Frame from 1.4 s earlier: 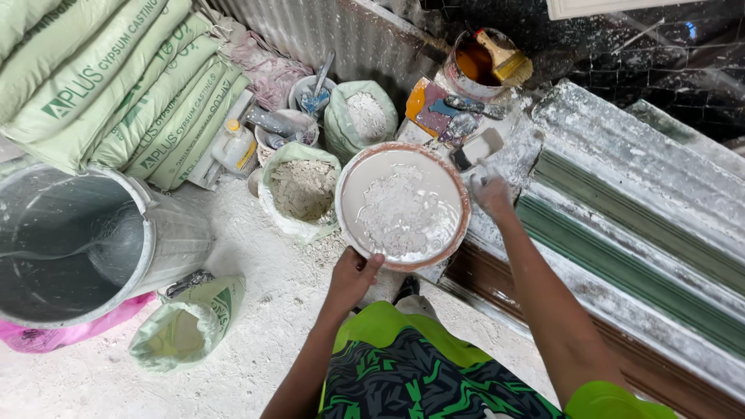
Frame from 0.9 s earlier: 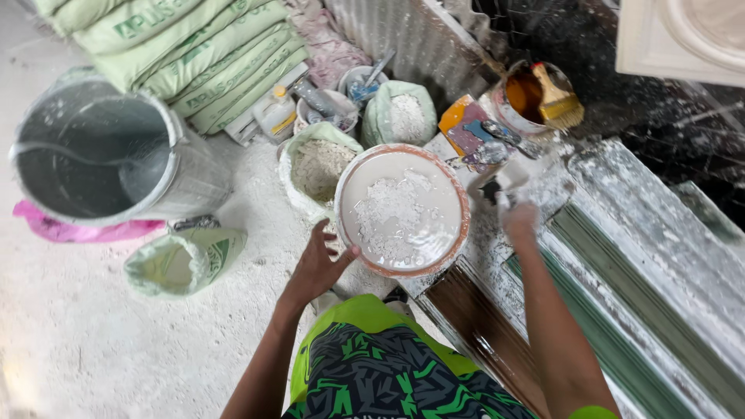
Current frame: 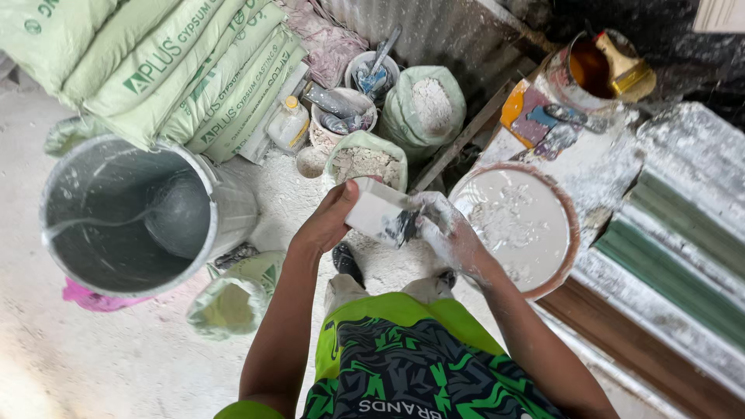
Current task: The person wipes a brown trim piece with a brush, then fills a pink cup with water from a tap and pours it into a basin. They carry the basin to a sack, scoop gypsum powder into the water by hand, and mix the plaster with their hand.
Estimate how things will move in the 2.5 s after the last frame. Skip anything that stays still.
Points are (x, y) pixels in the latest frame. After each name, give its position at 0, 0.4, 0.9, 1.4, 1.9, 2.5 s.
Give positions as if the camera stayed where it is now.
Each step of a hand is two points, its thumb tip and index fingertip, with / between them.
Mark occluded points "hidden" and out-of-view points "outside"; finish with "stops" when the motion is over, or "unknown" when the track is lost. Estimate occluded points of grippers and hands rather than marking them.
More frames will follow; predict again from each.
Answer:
black scraper caked with white plaster: (382, 213) (378, 192) (381, 181) (383, 168) (381, 145) (377, 140)
left hand: (351, 179)/(380, 179) (376, 165)/(355, 160) (373, 157)/(363, 154) (373, 143)/(355, 147) (381, 155)/(344, 134) (375, 146)/(340, 124)
right hand: (417, 221)/(409, 202) (385, 183)/(403, 169) (396, 155)/(369, 163) (399, 146)/(369, 152) (386, 149)/(361, 151) (397, 137)/(398, 137)

